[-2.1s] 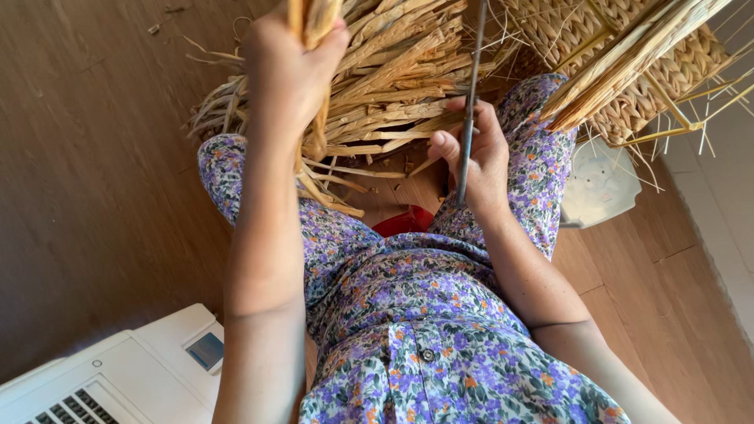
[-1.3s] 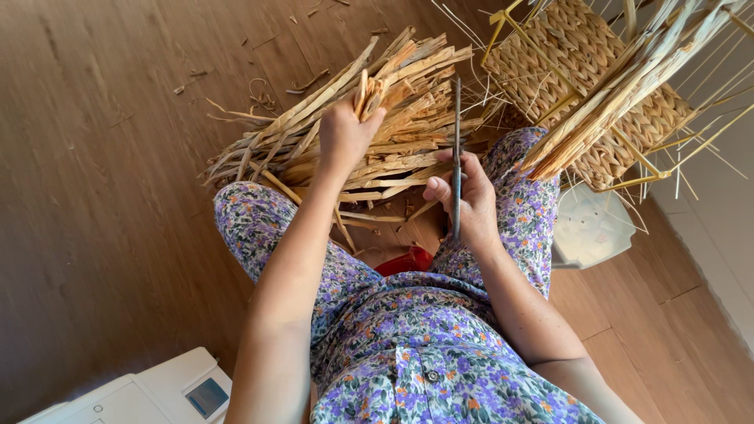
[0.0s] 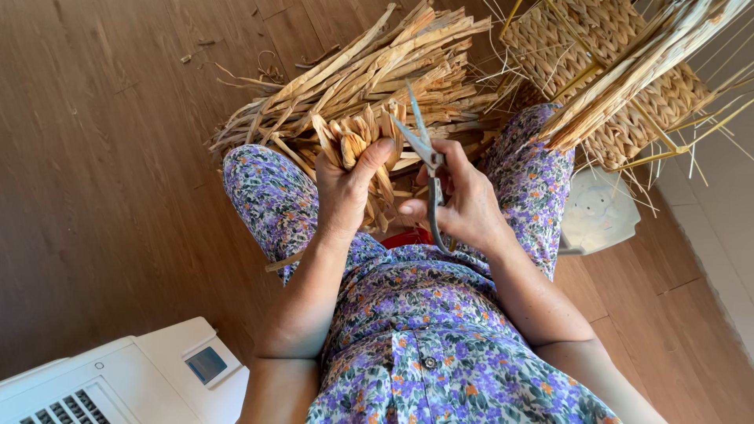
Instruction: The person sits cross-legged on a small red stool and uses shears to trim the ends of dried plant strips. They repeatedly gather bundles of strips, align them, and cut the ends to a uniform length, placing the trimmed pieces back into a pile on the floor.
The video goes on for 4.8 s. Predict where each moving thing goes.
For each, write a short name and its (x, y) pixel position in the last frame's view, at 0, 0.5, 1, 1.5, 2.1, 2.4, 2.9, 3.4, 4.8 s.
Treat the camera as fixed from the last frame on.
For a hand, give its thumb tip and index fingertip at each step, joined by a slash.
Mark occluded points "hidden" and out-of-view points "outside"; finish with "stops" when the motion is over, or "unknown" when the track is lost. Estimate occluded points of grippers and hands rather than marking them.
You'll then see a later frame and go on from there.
metal shears: (431, 159) (427, 160) (426, 163) (436, 165) (501, 128) (482, 129) (500, 120) (533, 161) (432, 156)
bundle of dried plant strips: (359, 147) (367, 148) (371, 147) (380, 151) (405, 72) (413, 84) (414, 86) (427, 160) (378, 139)
left hand: (385, 145)/(389, 136) (395, 149)/(397, 139) (400, 145)/(402, 139) (406, 151)/(405, 152) (419, 75)/(412, 73) (426, 83)/(420, 72) (431, 98)/(420, 92) (447, 181)/(444, 157) (404, 150)/(407, 136)
right hand: (400, 212)/(429, 148) (395, 212)/(427, 147) (398, 203)/(422, 158) (406, 190)/(424, 166) (470, 135)/(472, 127) (452, 144)/(463, 121) (454, 144)/(474, 114) (461, 181)/(502, 131) (401, 202)/(435, 146)

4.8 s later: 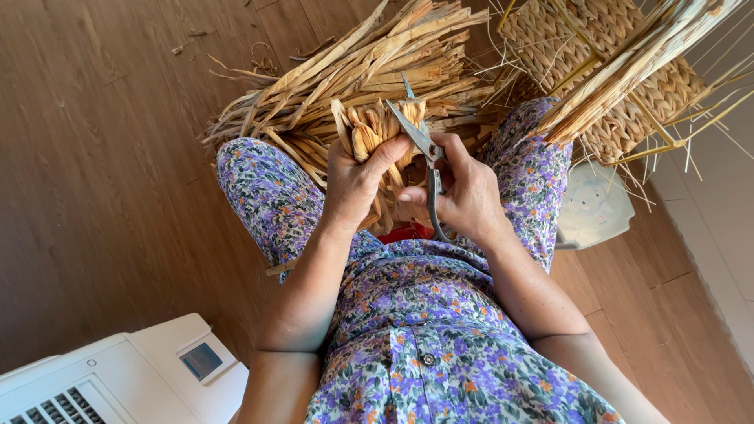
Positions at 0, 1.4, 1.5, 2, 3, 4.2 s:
metal shears: (430, 150) (448, 153) (475, 134) (505, 120) (533, 120) (430, 154)
bundle of dried plant strips: (375, 132) (386, 137) (366, 122) (390, 66) (390, 147) (373, 136)
left hand: (401, 143)/(405, 130) (411, 140)/(407, 140) (392, 118)/(393, 113) (412, 19)/(400, 3) (409, 163)/(399, 160) (398, 146)/(400, 137)
right hand: (398, 196)/(433, 139) (416, 172)/(431, 163) (442, 154)/(450, 141) (471, 129)/(475, 120) (476, 134)/(504, 103) (398, 197)/(415, 159)

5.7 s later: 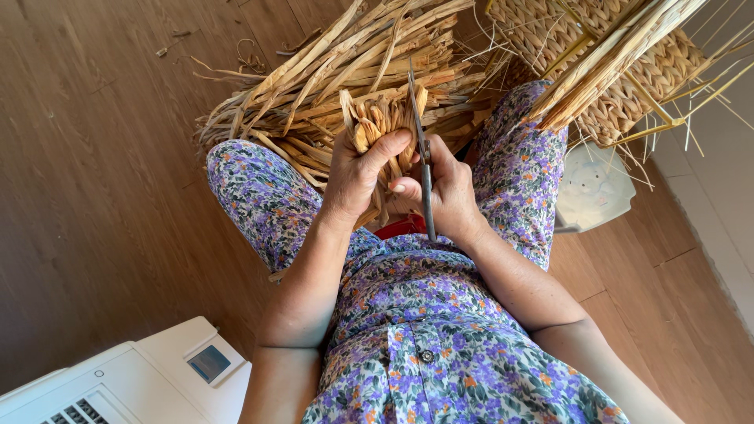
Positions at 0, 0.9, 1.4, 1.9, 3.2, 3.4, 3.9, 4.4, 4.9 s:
metal shears: (423, 153) (474, 94) (527, 97) (697, 161) (428, 160) (410, 167) (411, 165) (433, 148) (455, 140)
bundle of dried plant strips: (379, 127) (433, 122) (451, 70) (462, 74) (272, 138) (296, 136) (312, 141) (308, 130) (295, 144)
left hand: (401, 136)/(406, 131) (460, 171)/(421, 79) (359, 129)/(427, 88) (289, 15)/(322, 0) (299, 124)/(307, 120) (329, 129)/(332, 129) (348, 138)/(342, 135) (338, 113)/(342, 111) (314, 146)/(342, 139)
right hand: (391, 187)/(420, 164) (406, 142)/(414, 114) (477, 67)/(508, 25) outside/(729, 129) (422, 214)/(419, 136) (397, 220)/(402, 154) (397, 207)/(406, 151) (413, 183)/(415, 151) (437, 187)/(441, 128)

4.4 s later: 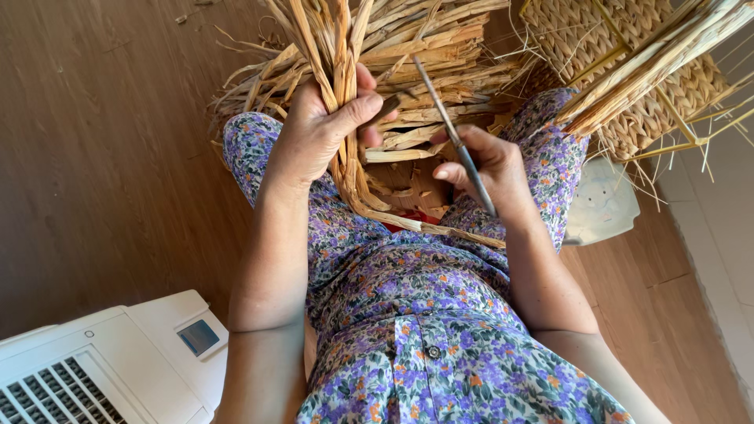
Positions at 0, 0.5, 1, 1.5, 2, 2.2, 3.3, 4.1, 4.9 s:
metal shears: (457, 141) (483, 135) (452, 146) (505, 140) (488, 151) (434, 153) (449, 154) (453, 123) (496, 150)
bundle of dried plant strips: (339, 106) (323, 120) (348, 137) (348, 145) (303, 123) (307, 135) (338, 139) (344, 193) (385, 202)
left hand: (373, 92)/(375, 91) (343, 123)/(369, 121) (370, 151)/(375, 160) (365, 163)/(363, 176) (314, 129)/(345, 124) (319, 142)/(347, 140) (359, 152)/(363, 165) (345, 238)/(360, 226) (378, 249)/(379, 238)
right hand: (433, 174)/(438, 143) (459, 179)/(469, 121) (440, 190)/(457, 135) (478, 177)/(489, 125) (492, 188)/(465, 151) (459, 179)/(416, 160) (435, 198)/(433, 153) (450, 152)/(433, 119) (484, 191)/(472, 139)

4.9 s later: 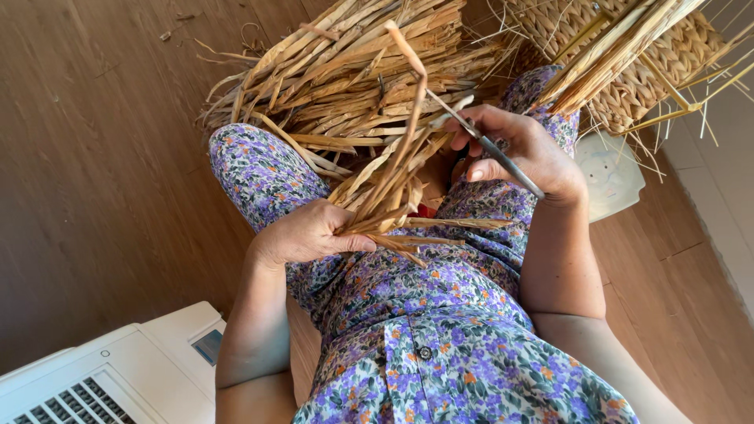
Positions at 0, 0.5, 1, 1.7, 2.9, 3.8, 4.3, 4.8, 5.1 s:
metal shears: (478, 137) (482, 137) (450, 162) (486, 128) (408, 135) (407, 126) (427, 123) (423, 139) (394, 164)
bundle of dried plant strips: (375, 200) (356, 188) (361, 179) (330, 176) (297, 196) (297, 190) (291, 186) (283, 177) (300, 189)
left hand: (371, 248)/(372, 236) (363, 213)/(359, 222) (370, 208)/(365, 204) (341, 201)/(353, 189) (295, 224)/(326, 211) (288, 219)/(318, 209) (284, 217)/(316, 211) (277, 214)/(313, 212) (300, 219)/(327, 213)
right hand: (469, 180)/(454, 128) (469, 186)/(462, 134) (454, 202)/(444, 158) (471, 168)/(468, 136) (401, 169)/(391, 136) (407, 153)/(391, 142) (421, 152)/(410, 135) (435, 170)/(412, 163) (410, 190)/(381, 185)

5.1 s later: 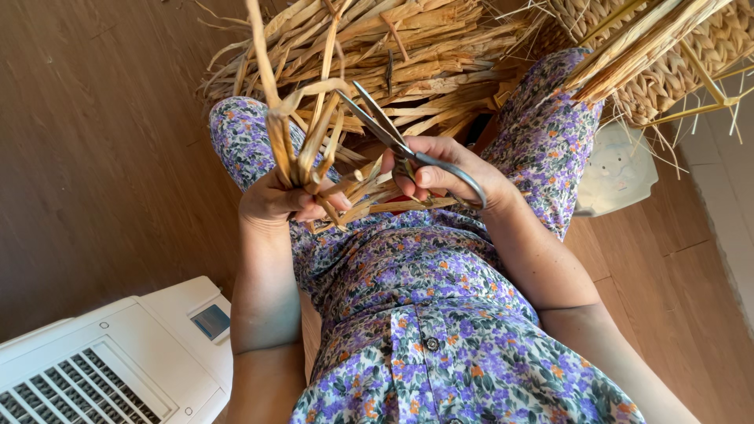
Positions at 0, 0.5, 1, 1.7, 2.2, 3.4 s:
metal shears: (404, 150) (409, 134) (417, 124) (449, 117) (425, 156) (418, 128)
bundle of dried plant strips: (304, 171) (326, 175) (342, 170) (295, 155) (287, 149) (307, 141)
left hand: (302, 203)/(330, 197) (321, 208)/(351, 203) (336, 213)/(366, 208) (291, 188)/(323, 181) (283, 181)/(320, 180) (305, 172)/(337, 165)
right hand: (420, 179)/(389, 171) (410, 177)/(389, 148) (424, 166)/(394, 146) (460, 146)/(430, 137) (447, 182)/(415, 180) (424, 143)/(407, 148)

